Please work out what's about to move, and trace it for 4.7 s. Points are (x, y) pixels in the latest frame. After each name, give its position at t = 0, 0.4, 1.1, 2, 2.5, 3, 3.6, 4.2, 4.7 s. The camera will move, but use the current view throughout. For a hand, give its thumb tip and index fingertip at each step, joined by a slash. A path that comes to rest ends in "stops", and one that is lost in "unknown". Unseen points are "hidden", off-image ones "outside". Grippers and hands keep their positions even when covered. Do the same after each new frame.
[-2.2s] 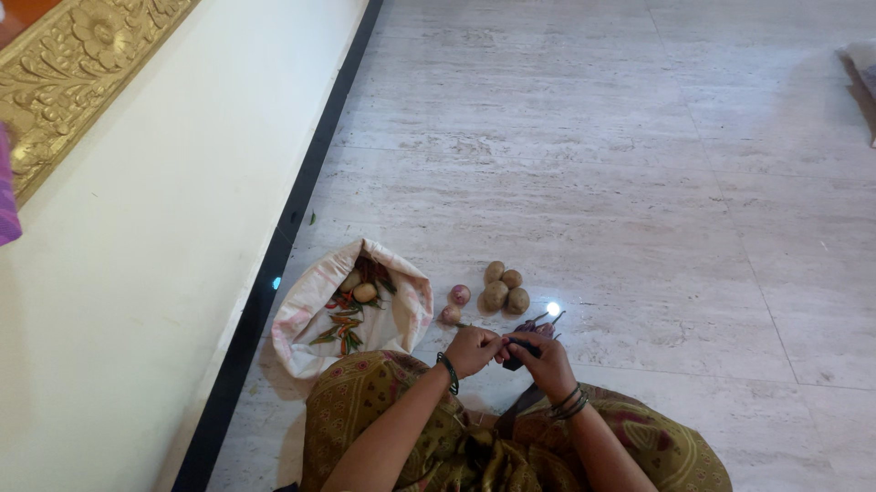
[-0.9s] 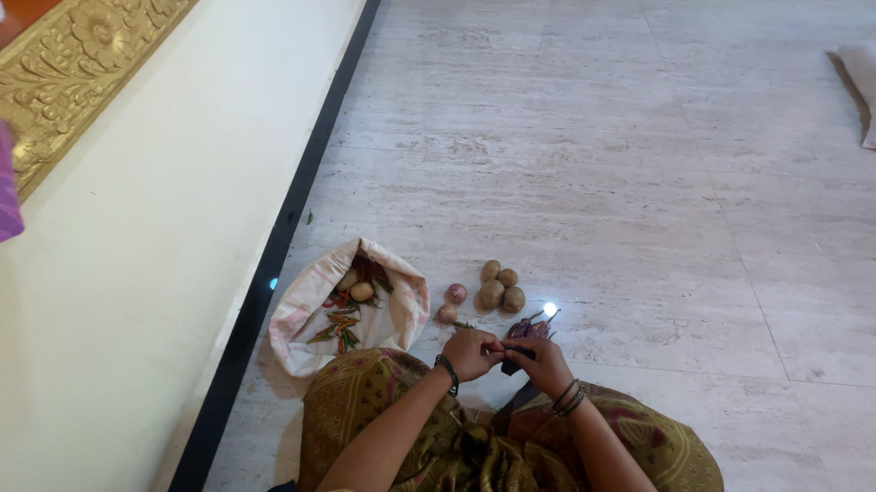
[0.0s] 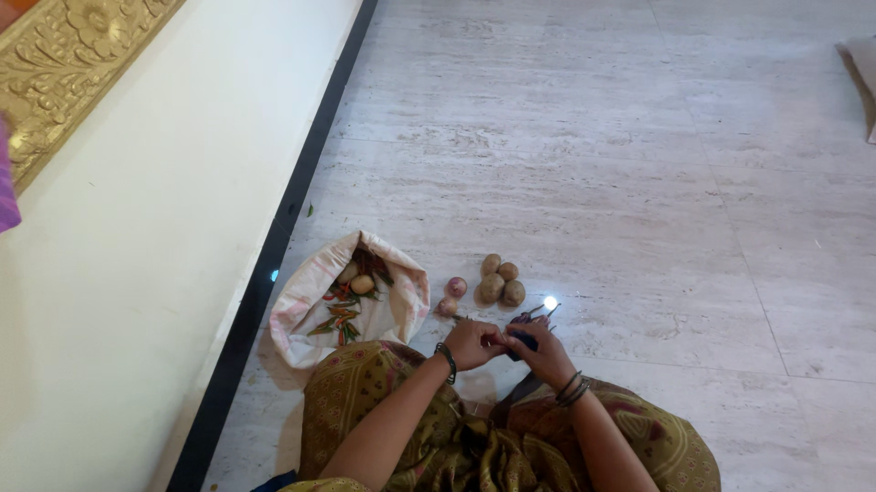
dark blue cloth: (521, 344) (512, 352) (506, 370) (508, 379) (525, 387) (522, 382) (524, 385) stops
green chili: (493, 340) (491, 346) (491, 359) (491, 366) (453, 334) hidden hidden hidden hidden
left hand: (503, 351)/(498, 347) (498, 350)/(494, 347) (496, 366)/(490, 363) (490, 371)/(484, 369) (460, 330)/(454, 330) (432, 292)/(432, 292) (381, 284)/(383, 283) (383, 275)/(381, 268) (385, 274)/(383, 266)
right hand: (512, 343)/(513, 332) (509, 351)/(509, 339) (503, 365)/(501, 353) (504, 374)/(503, 364) (522, 376)/(520, 367) (518, 373)/(516, 363) (518, 376)/(517, 364) (513, 380)/(512, 368) (512, 383)/(511, 371)

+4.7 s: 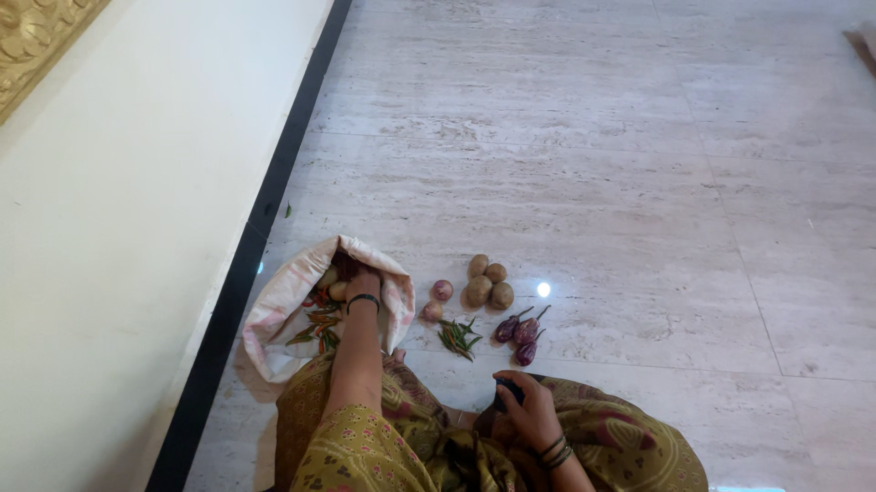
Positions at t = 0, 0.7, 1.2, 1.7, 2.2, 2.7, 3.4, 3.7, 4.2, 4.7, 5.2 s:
dark blue cloth: (508, 394) (504, 394) (502, 393) (492, 404) (483, 406) (487, 394) (491, 390) (493, 389) (497, 387) hidden hidden
small bunch of green chilies: hidden hidden (385, 272) (471, 388) (469, 386) (471, 382) (474, 379) (469, 376) (484, 380) (483, 375) (483, 372)
left hand: (373, 275)/(372, 266) (375, 282)/(377, 284) (387, 278)/(383, 270) (476, 389)/(480, 377) (477, 389)/(486, 375) (477, 391)/(486, 370) (484, 393)/(487, 368) (477, 381)/(484, 361) (479, 381)/(491, 368) (477, 379)/(490, 363) (474, 376)/(487, 362)
right hand: (500, 388)/(500, 375) (494, 391)/(495, 380) (501, 389)/(500, 373) (487, 392)/(487, 384) (483, 393)/(483, 384) (485, 386)/(484, 380) (488, 383)/(490, 377) (487, 385)/(484, 378) (497, 387)/(496, 380) (491, 395)/(487, 387) (487, 397)/(482, 387)

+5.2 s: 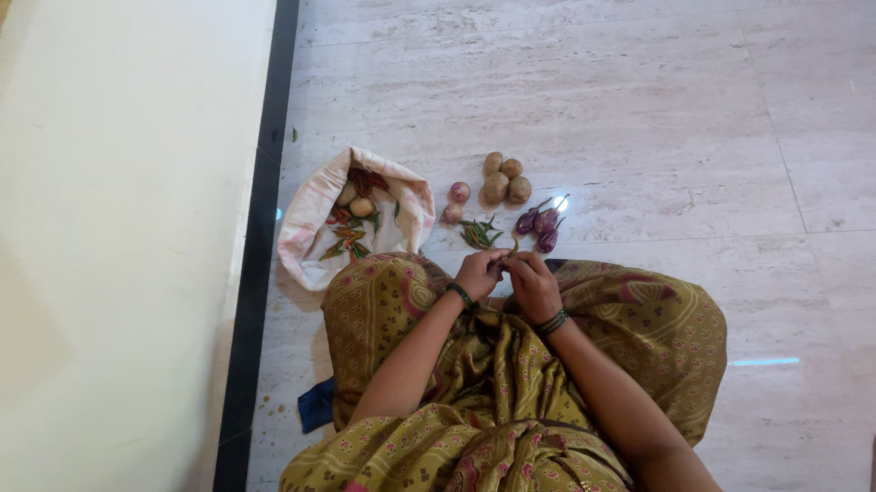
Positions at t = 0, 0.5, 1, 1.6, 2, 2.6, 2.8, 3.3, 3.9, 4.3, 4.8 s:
right hand: (515, 267)/(510, 257) (522, 257)/(519, 249) (524, 253)/(523, 246) (514, 257)/(511, 249) (518, 257)/(514, 249) (524, 252)/(520, 243) (518, 254)/(516, 246) (524, 251)/(521, 242) (517, 257)/(513, 247) (523, 254)/(516, 245) (529, 250)/(523, 242)

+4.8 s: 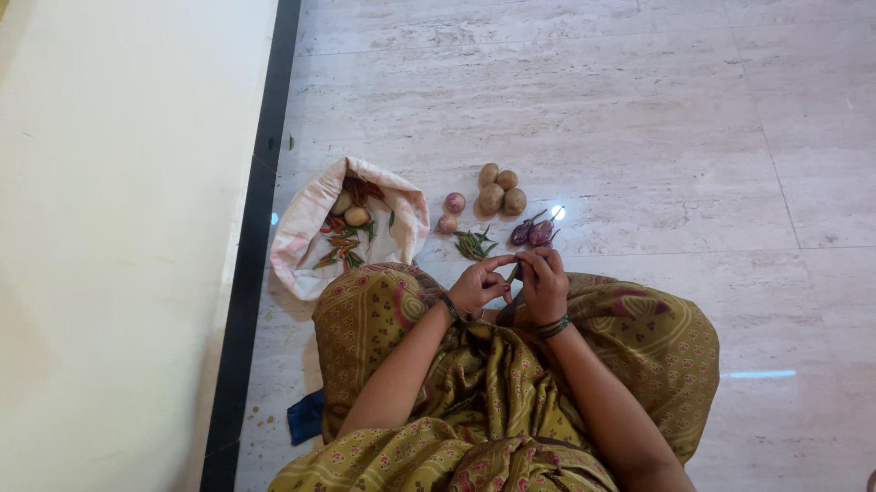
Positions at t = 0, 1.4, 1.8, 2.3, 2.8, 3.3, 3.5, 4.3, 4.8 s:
left hand: (506, 288)/(517, 258) (500, 273)/(500, 263) (502, 272)/(499, 263) (500, 272)/(499, 262) (501, 275)/(499, 262) (503, 280)/(499, 271) (502, 280)/(500, 271) (498, 269)/(495, 272) (499, 268)/(493, 273)
right hand: (526, 263)/(520, 255) (522, 262)/(514, 263) (520, 266)/(518, 263) (513, 271)/(512, 267) (510, 274)/(509, 272) (515, 273)/(516, 271) (516, 272)/(516, 270) (515, 272)/(515, 270) (522, 265)/(523, 258)

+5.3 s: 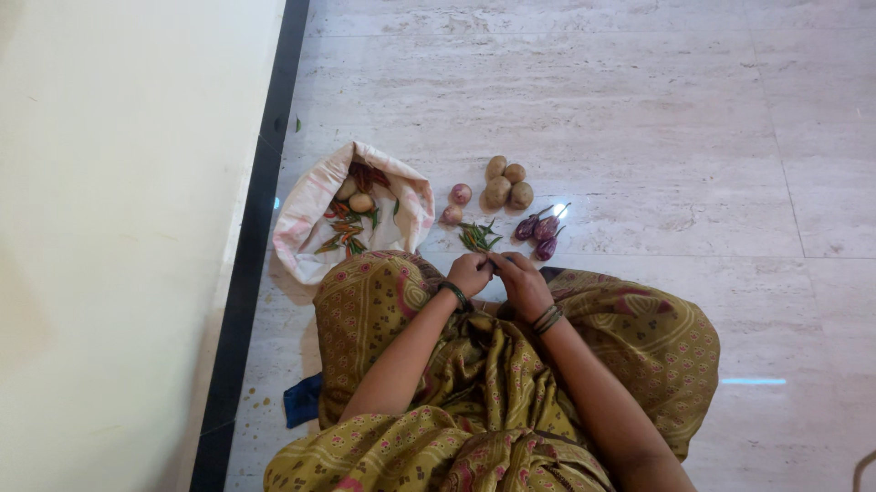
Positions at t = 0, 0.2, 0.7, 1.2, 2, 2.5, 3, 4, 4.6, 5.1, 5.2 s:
dark blue cloth: (498, 265) (496, 268) (521, 268) (517, 269) (505, 282) (502, 285) (516, 278) (497, 280) (507, 284) (496, 291) (499, 289)
small bunch of green chilies: (486, 262) (488, 265) (467, 246) (499, 264) (497, 271) (501, 271) (505, 270) (490, 269) stops
left hand: (492, 264)/(492, 270) (490, 266)/(489, 268) (475, 244)/(475, 251) (492, 260)/(489, 270) (500, 264)/(494, 278) (500, 273)/(494, 285) (497, 263)/(491, 273) (497, 272)/(490, 273) (487, 255)/(478, 258) (496, 271)/(494, 269) (497, 266)/(492, 267)
right hand: (501, 271)/(493, 253) (498, 275)/(494, 260) (520, 259)/(522, 264) (511, 265)/(509, 260) (500, 276)/(502, 273) (498, 285)/(497, 286) (516, 256)/(515, 259) (499, 272)/(499, 268) (505, 269)/(508, 277) (497, 271)/(490, 278) (497, 272)/(492, 278)

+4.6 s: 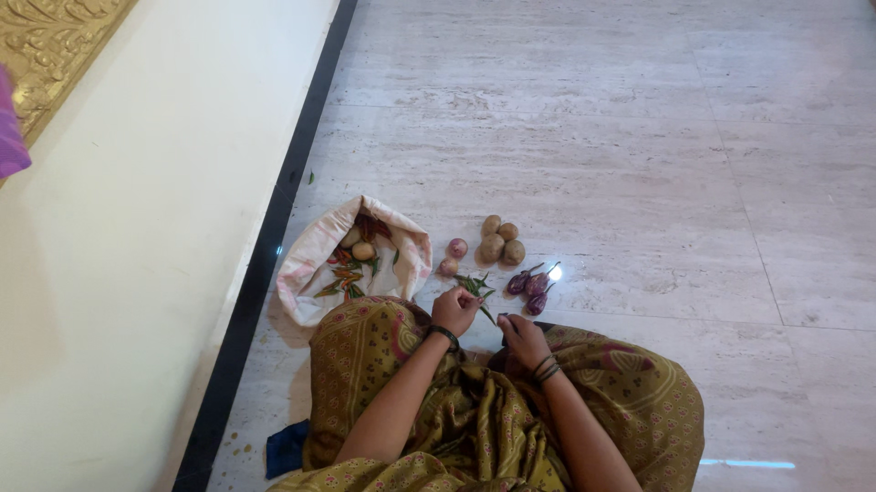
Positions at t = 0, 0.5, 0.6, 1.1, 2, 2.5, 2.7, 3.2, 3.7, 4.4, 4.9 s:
dark blue cloth: (502, 333) (492, 339) (494, 338) (502, 331) (498, 329) (495, 339) (495, 340) (493, 339) (492, 343) (493, 334) (510, 315)
small bunch of green chilies: (486, 313) (486, 318) (488, 317) (491, 311) (450, 279) (461, 285) (458, 293) (458, 293) (458, 293) (458, 293) hidden
green chili: hidden hidden hidden hidden hidden hidden hidden hidden hidden (398, 236) (479, 290)
left hand: (484, 303)/(475, 305) (493, 319)/(490, 317) (493, 315)/(489, 315) (486, 301)/(485, 303) (450, 269)/(447, 270) (472, 277)/(456, 269) (460, 262)/(449, 257) (417, 257)/(399, 251) (422, 257)/(410, 250) (406, 234)/(396, 233) (472, 295)/(477, 282)
right hand: (501, 318)/(503, 326) (493, 320)/(486, 326) (493, 320)/(488, 327) (503, 313)/(496, 324) (503, 322)/(505, 334) (495, 336)/(501, 339) (495, 338)/(501, 339) (492, 340)/(498, 340) (491, 343)/(496, 341) (499, 333)/(498, 334) (508, 312)/(509, 304)

